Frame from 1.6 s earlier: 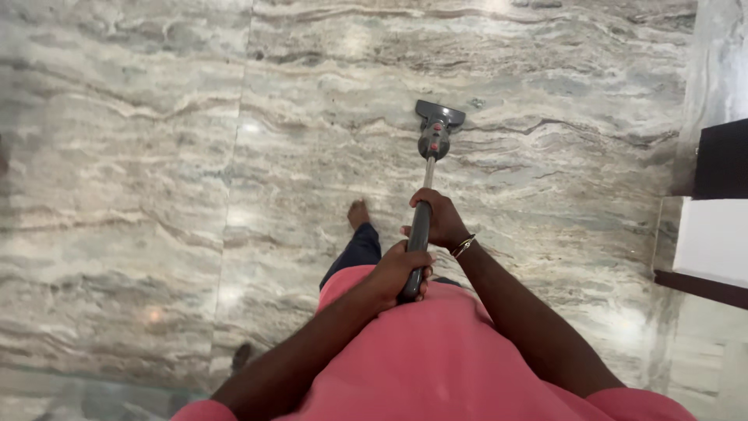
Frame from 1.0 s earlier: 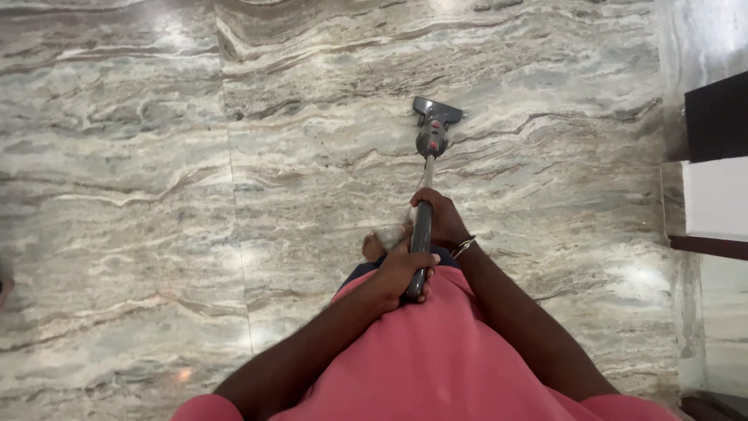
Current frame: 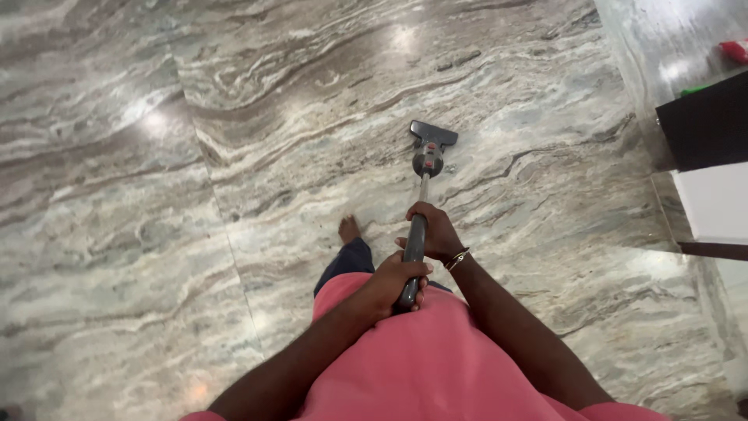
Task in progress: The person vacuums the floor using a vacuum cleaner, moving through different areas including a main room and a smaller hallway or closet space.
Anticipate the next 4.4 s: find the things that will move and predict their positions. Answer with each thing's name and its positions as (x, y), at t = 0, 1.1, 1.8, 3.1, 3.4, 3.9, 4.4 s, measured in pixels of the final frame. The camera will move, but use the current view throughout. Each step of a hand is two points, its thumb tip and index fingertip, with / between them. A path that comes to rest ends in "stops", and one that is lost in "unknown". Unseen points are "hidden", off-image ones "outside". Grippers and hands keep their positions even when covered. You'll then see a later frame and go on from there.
grey stick vacuum cleaner: (425, 180) (407, 81) (445, 6) outside outside outside outside
left hand: (430, 266)/(420, 262) (377, 137)/(380, 141) (412, 57)/(404, 65) outside outside outside outside
right hand: (398, 243)/(411, 219) (367, 130)/(384, 117) (393, 60)/(415, 49) outside outside outside outside

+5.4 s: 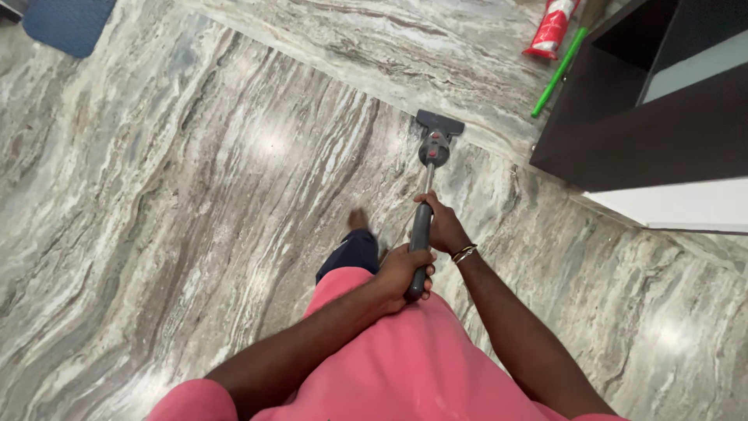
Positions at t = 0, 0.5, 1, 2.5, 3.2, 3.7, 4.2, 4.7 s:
grey stick vacuum cleaner: (431, 170) (441, 110) (454, 69) outside outside outside outside outside
left hand: (434, 255)/(428, 254) (457, 183)/(452, 186) (475, 136)/(470, 141) outside outside outside outside outside
right hand: (410, 229)/(416, 200) (426, 176)/(432, 144) (443, 136)/(446, 112) outside outside outside outside outside

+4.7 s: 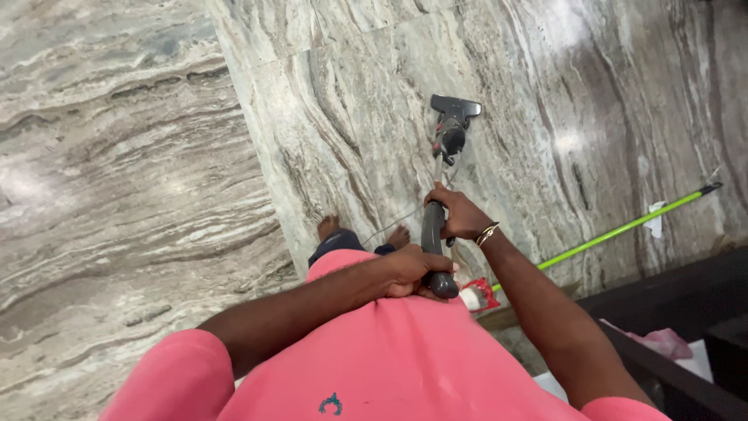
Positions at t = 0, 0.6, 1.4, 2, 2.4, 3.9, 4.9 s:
grey stick vacuum cleaner: (442, 161) (471, 101) (532, 32) outside outside outside outside
left hand: (454, 265)/(450, 269) (504, 190)/(504, 202) (592, 93)/(586, 101) (689, 9)/(684, 14) outside outside outside
right hand: (435, 233)/(428, 206) (481, 176)/(464, 153) (538, 96)/(522, 65) (599, 33)/(583, 24) outside outside outside

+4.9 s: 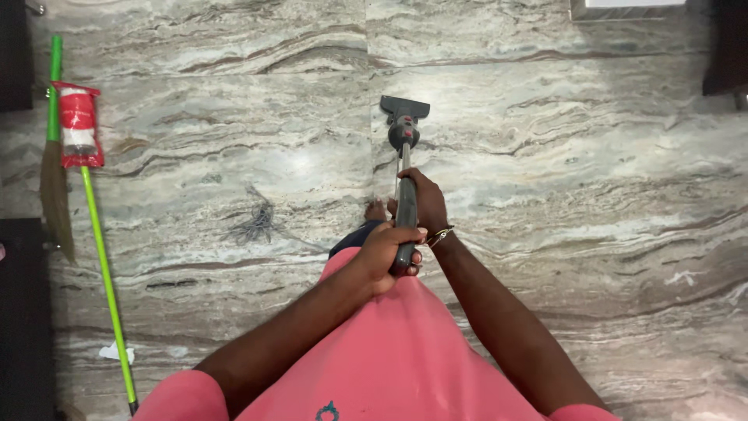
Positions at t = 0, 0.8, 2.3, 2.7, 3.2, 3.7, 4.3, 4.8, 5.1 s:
grey stick vacuum cleaner: (406, 150) (430, 68) outside outside outside outside outside outside outside
left hand: (421, 230)/(422, 231) (472, 139)/(461, 142) outside outside outside outside outside outside outside
right hand: (388, 202)/(401, 177) (423, 124)/(432, 102) outside outside outside outside outside outside outside

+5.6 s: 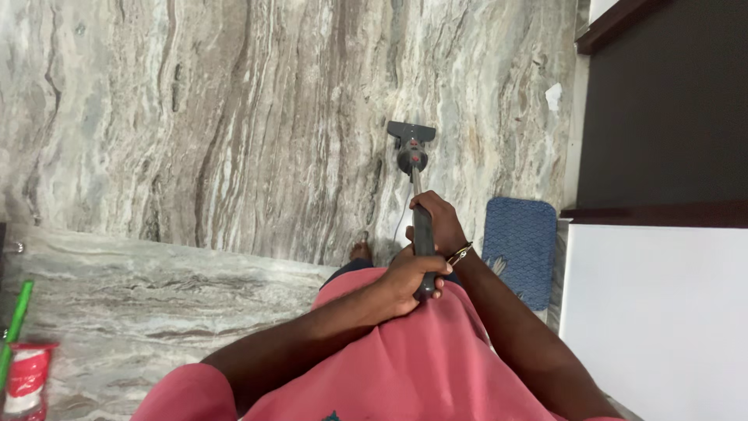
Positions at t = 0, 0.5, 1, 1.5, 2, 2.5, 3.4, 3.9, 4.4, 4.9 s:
grey stick vacuum cleaner: (415, 174) (442, 100) (457, 36) outside outside outside outside outside outside outside
left hand: (447, 266)/(438, 249) (471, 184)/(462, 171) (492, 113)/(479, 111) (486, 31)/(474, 34) outside outside outside outside outside outside
right hand: (411, 228)/(414, 206) (438, 159)/(440, 136) (453, 96)/(454, 76) (445, 21)/outside outside outside outside outside outside outside

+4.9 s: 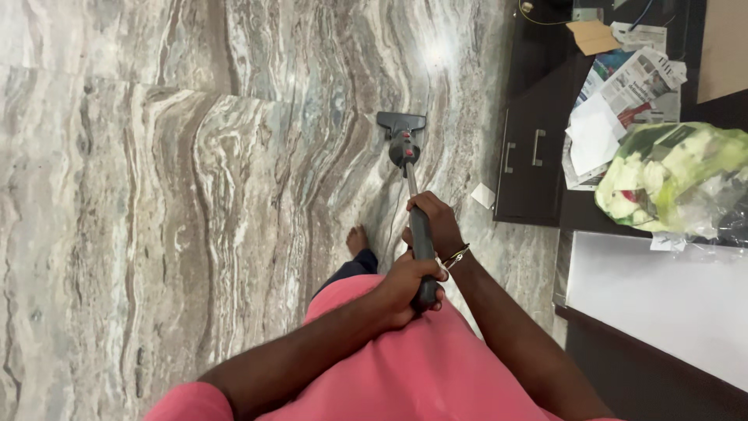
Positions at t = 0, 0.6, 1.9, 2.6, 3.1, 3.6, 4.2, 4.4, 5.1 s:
grey stick vacuum cleaner: (409, 168) (427, 86) outside outside outside outside outside outside outside
left hand: (441, 270)/(434, 260) (450, 182)/(443, 178) outside outside outside outside outside outside outside
right hand: (404, 228)/(410, 207) (418, 154)/(423, 132) outside outside outside outside outside outside outside

